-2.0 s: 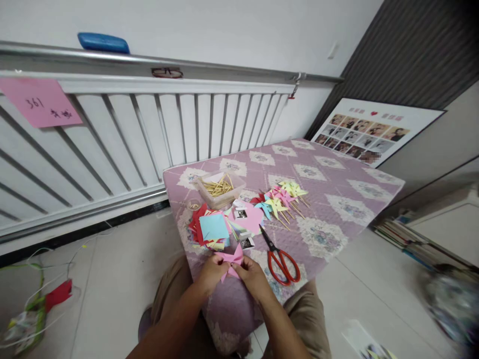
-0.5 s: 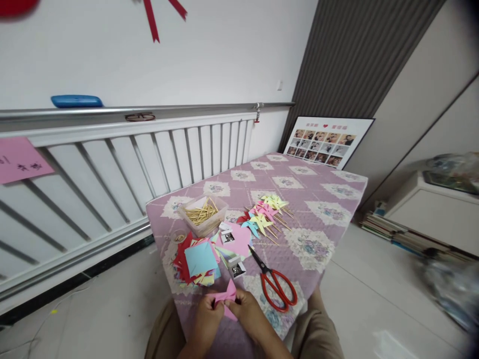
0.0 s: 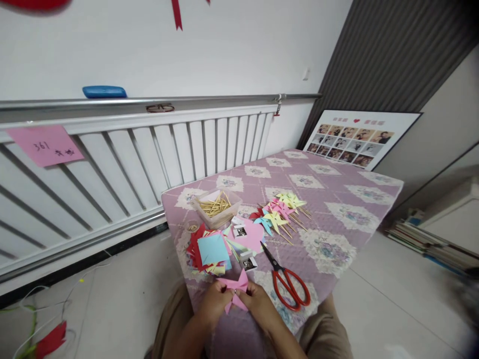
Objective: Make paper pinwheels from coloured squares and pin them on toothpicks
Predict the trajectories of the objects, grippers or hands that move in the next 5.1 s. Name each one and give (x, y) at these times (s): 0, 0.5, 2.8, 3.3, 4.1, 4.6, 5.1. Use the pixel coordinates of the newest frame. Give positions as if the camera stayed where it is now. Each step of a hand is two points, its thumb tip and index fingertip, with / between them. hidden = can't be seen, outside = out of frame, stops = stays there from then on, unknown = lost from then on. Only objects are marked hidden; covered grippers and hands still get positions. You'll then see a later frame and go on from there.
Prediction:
pink paper pinwheel: (237, 289) (234, 288) hidden hidden (237, 286) (239, 293) (241, 307)
wooden stick: hidden hidden hidden hidden (258, 283) (279, 333) (254, 315)

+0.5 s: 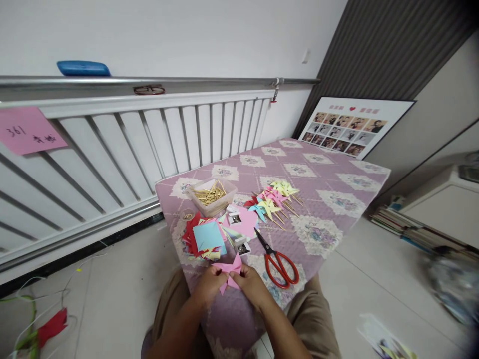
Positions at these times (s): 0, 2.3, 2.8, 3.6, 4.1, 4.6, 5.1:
pink paper pinwheel: (230, 271) hidden hidden (232, 270) (234, 275) (236, 287) (237, 290)
wooden stick: hidden hidden hidden (253, 266) (271, 308) (249, 294) (247, 293)

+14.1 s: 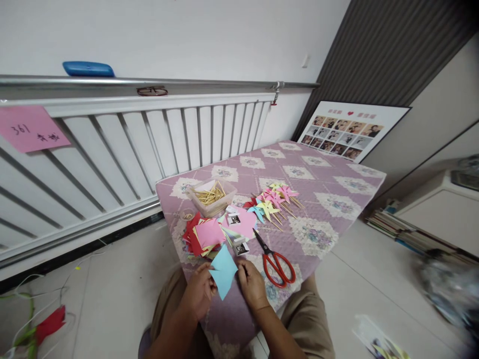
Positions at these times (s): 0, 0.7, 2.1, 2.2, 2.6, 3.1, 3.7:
light blue paper square: (223, 270) (237, 279) (236, 280) (236, 280) (235, 281) (226, 277) (229, 279)
left hand: (217, 269)/(215, 270) (233, 299)/(240, 304) (235, 283)/(230, 280) (234, 281)/(229, 279) (234, 281)/(230, 282) (224, 277)/(221, 277) (228, 279)/(225, 277)
right hand: (240, 267)/(236, 265) (245, 279)/(238, 281) (240, 287)/(238, 280) (239, 287)/(237, 281) (237, 288)/(235, 283) (247, 281)/(244, 283) (275, 266)/(271, 260)

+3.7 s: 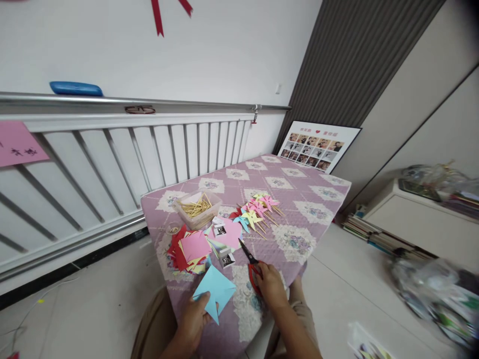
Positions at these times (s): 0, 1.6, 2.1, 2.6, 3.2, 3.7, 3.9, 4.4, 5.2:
light blue paper square: (214, 291) (205, 273) (209, 276) (210, 274) (212, 274) (213, 274) stops
red-handled scissors: (254, 266) hidden hidden (229, 331) (231, 331) (234, 334) stops
left hand: (212, 291)/(210, 290) (201, 274)/(200, 273) (206, 276)/(205, 278) (208, 274)/(207, 275) (210, 274)/(208, 280) stops

